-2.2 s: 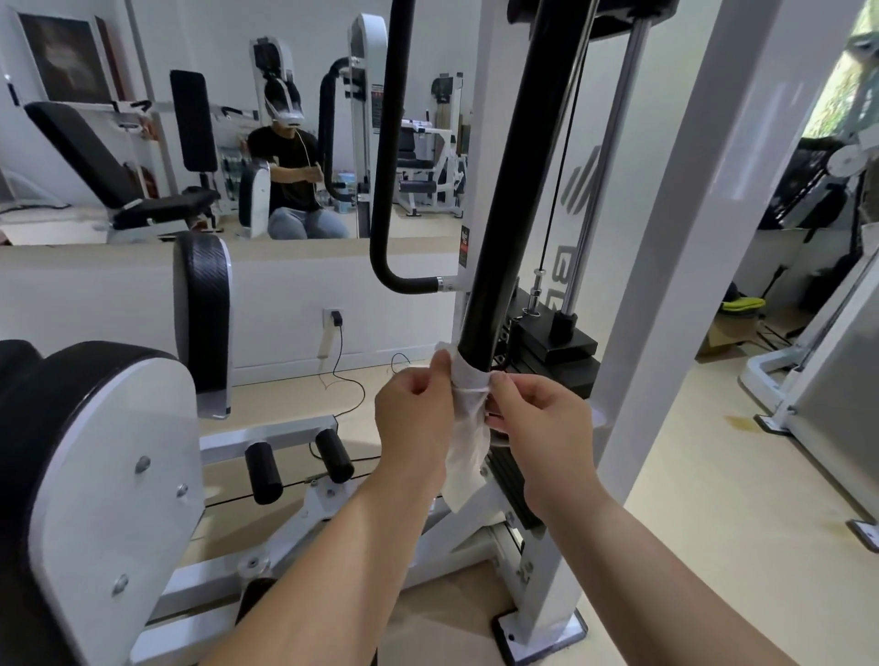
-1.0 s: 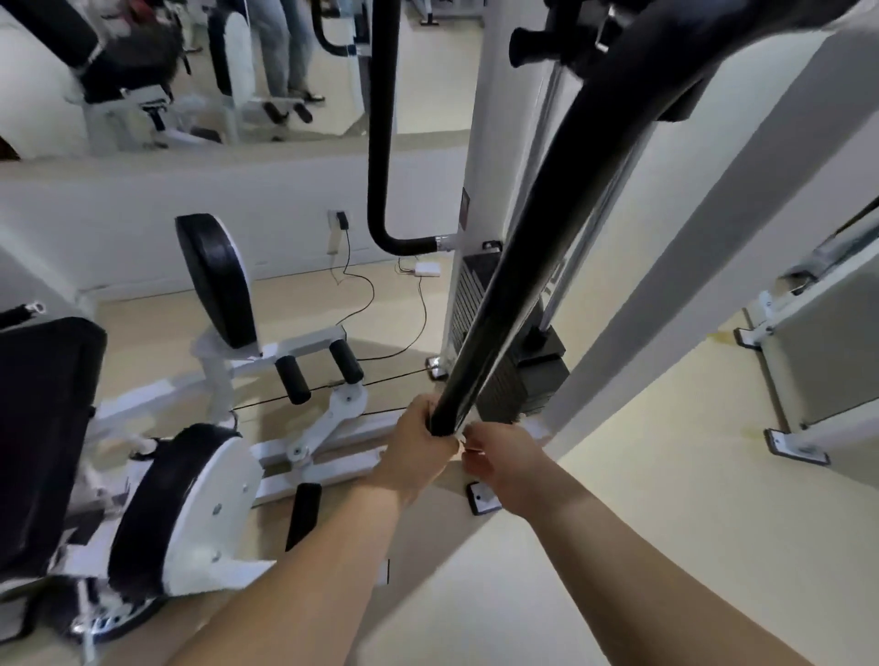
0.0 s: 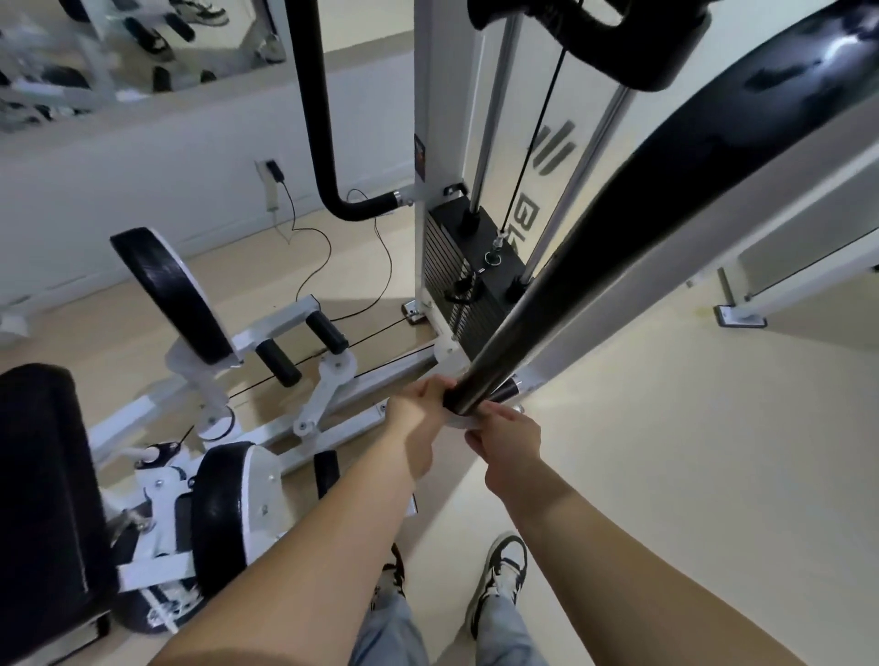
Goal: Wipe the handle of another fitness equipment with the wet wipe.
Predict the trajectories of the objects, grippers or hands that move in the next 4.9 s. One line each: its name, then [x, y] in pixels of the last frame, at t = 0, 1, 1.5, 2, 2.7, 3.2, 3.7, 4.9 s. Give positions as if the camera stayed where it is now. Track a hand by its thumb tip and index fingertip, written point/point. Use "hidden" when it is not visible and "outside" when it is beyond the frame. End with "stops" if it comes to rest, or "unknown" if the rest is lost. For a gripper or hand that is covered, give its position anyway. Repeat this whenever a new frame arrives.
white wet wipe: [461, 419] [505, 376] [499, 369] [502, 370] [510, 382] [586, 314] [588, 297] hidden
left hand: [446, 383]/[455, 384] [522, 391]/[510, 361] [542, 363]/[527, 351] [528, 377]/[534, 354] [504, 285]/[526, 305] [588, 117]/[636, 157] [574, 209]/[601, 269] outside/[798, 73]
right hand: [473, 416]/[472, 409] [538, 340]/[507, 353] [539, 345]/[529, 373] [533, 344]/[528, 368] [535, 331]/[521, 352] [627, 235]/[609, 248] [647, 240]/[611, 277] outside

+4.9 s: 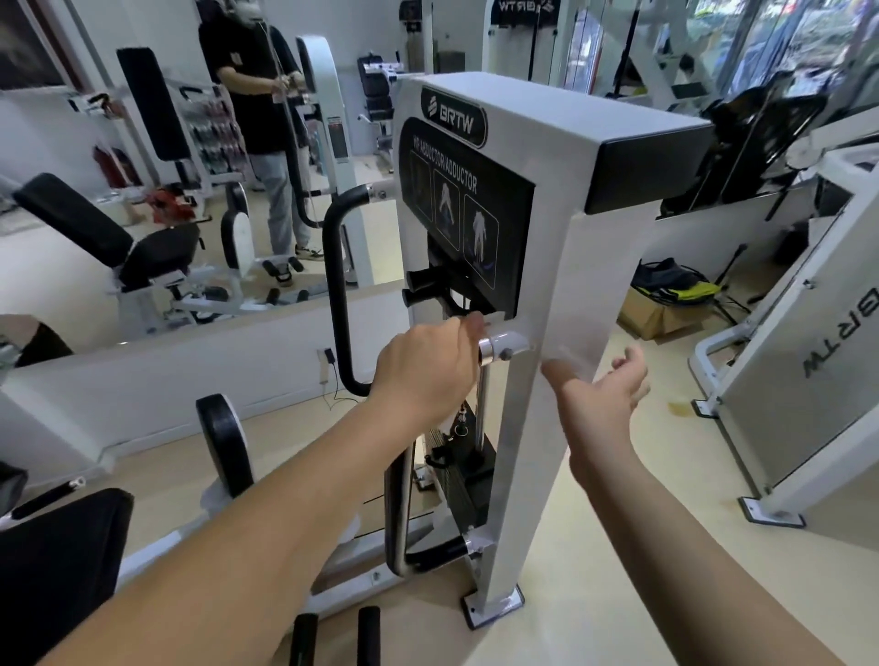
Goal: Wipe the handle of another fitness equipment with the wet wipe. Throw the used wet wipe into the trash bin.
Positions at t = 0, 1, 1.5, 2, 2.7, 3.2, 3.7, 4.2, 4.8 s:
white wet wipe: hidden hidden [435, 372] [343, 603] outside outside outside outside outside
left hand: [473, 314]/[454, 355] [471, 303]/[458, 346] [463, 444]/[455, 422] [327, 546]/[348, 552] outside outside outside outside outside
right hand: [547, 360]/[618, 346] [514, 362]/[598, 321] [513, 365]/[602, 329] [405, 532]/[404, 530] outside outside outside outside outside

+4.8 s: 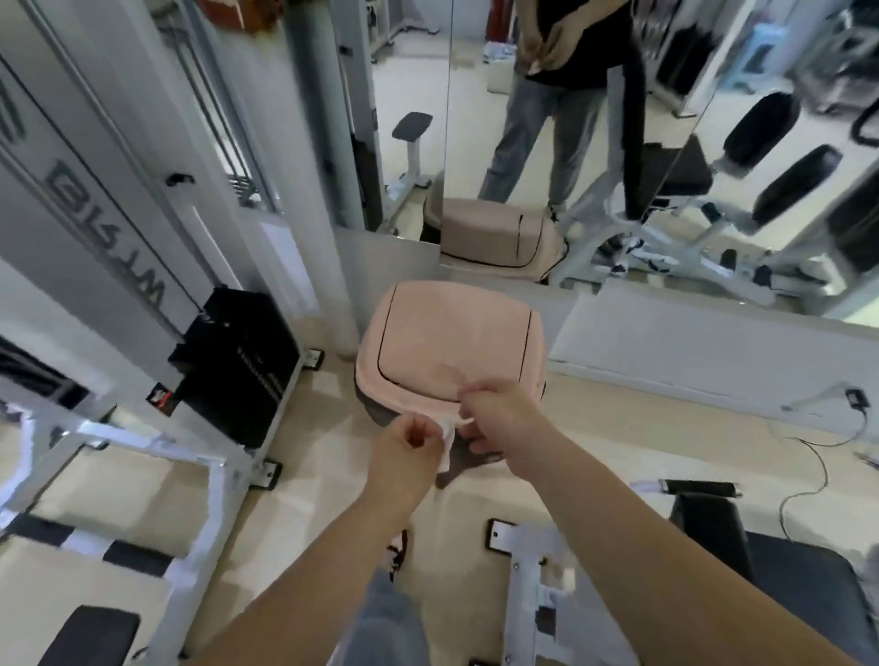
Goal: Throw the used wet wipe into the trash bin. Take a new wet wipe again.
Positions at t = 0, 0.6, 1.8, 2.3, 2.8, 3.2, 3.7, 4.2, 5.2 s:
white wet wipe: [445, 442] [430, 357] hidden hidden hidden hidden hidden hidden hidden
left hand: [431, 444]/[437, 445] [425, 362]/[429, 364] [408, 348]/[418, 333] [460, 340]/[474, 346] outside unknown
right hand: [467, 397]/[456, 399] [469, 322]/[462, 323] [458, 326]/[460, 309] [492, 338]/[484, 347] outside unknown

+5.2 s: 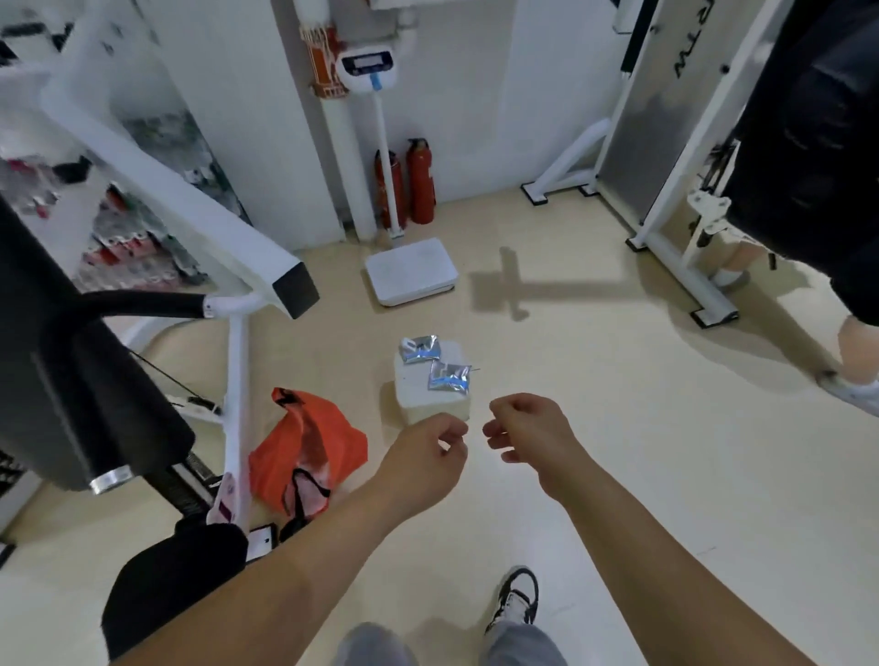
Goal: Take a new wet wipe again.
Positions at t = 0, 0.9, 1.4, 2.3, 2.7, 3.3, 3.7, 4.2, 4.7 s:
white wet wipe: hidden hidden hidden hidden hidden [447, 373] [453, 364] [445, 343] [465, 341]
left hand: [460, 443]/[469, 433] [455, 366]/[456, 363] [448, 370]/[444, 375] [449, 380]/[444, 374] [443, 368]/[446, 373] [452, 375]/[452, 362] [454, 362]/[454, 364] [438, 332]/[438, 343] [469, 339]/[467, 339]
right hand: [500, 411]/[489, 418] [478, 354]/[473, 358] [456, 368]/[458, 368] [454, 363]/[459, 368] [454, 363]/[459, 368] [452, 371]/[457, 373] [453, 370]/[459, 371] [454, 368]/[460, 370] [470, 337]/[463, 351]

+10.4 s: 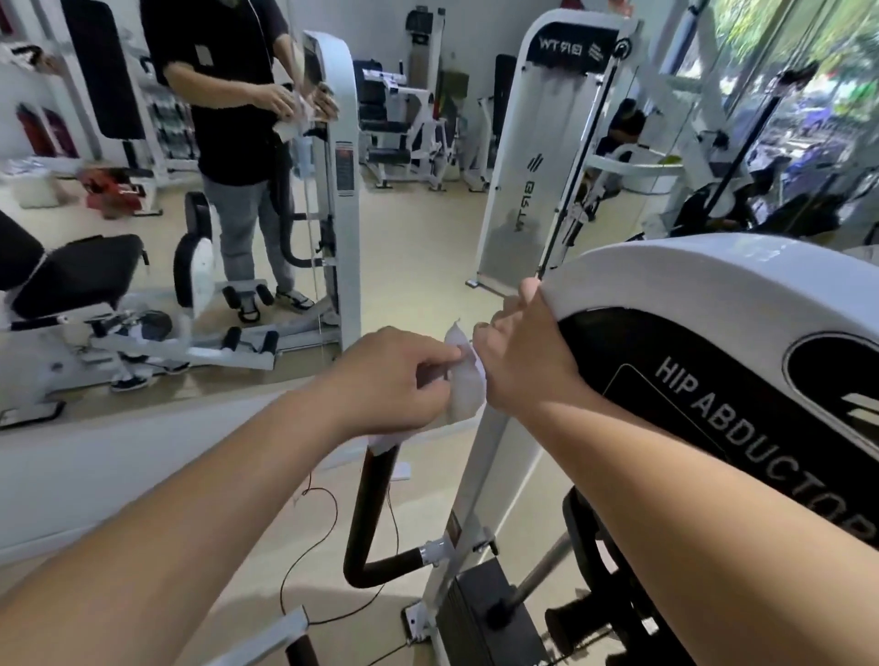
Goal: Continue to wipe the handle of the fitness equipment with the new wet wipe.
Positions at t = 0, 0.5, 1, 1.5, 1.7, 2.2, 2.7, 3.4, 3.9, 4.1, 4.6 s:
white wet wipe: [456, 387] [471, 369] [461, 370] [462, 368] [432, 377] [469, 376] [425, 407] [421, 385] [468, 377] [473, 375] [391, 439]
left hand: [442, 376]/[459, 364] [447, 377]/[464, 370] [440, 375]/[444, 370] [429, 376]/[440, 356] [461, 413]/[455, 371] [440, 373]/[454, 352] [469, 406]/[469, 399] [429, 402]/[426, 389] [454, 370]/[446, 366] [444, 371]/[453, 360] [415, 427]/[399, 432]

